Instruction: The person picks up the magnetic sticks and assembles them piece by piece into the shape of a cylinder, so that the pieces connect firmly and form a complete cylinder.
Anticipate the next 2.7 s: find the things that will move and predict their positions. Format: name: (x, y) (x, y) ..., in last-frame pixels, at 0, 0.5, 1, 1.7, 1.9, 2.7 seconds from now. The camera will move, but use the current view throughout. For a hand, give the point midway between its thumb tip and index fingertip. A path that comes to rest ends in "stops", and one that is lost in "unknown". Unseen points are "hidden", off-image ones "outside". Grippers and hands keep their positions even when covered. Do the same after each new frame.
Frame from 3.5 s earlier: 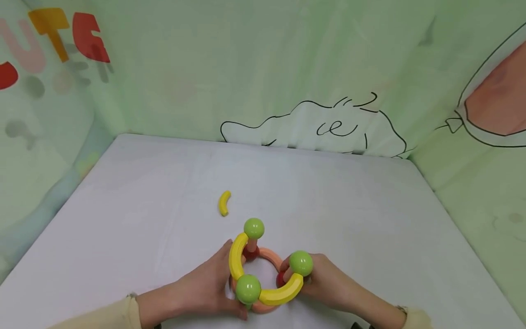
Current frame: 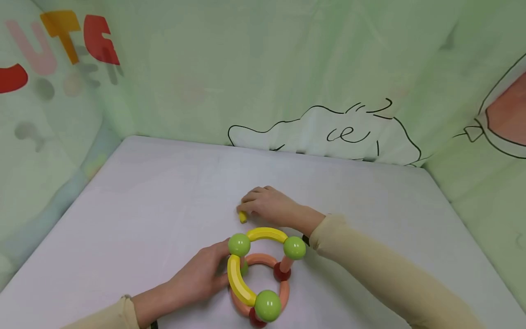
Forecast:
yellow curved magnetic stick: (242, 211) (290, 227) (332, 254) (309, 293) (305, 296) hidden
right hand: (259, 214) (305, 229) (339, 256) (317, 288) (313, 291) unknown

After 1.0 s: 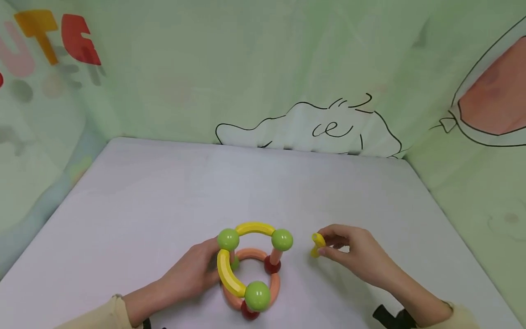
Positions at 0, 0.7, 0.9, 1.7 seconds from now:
yellow curved magnetic stick: (317, 243) (296, 280) (292, 283) hidden
right hand: (325, 246) (305, 277) (300, 279) unknown

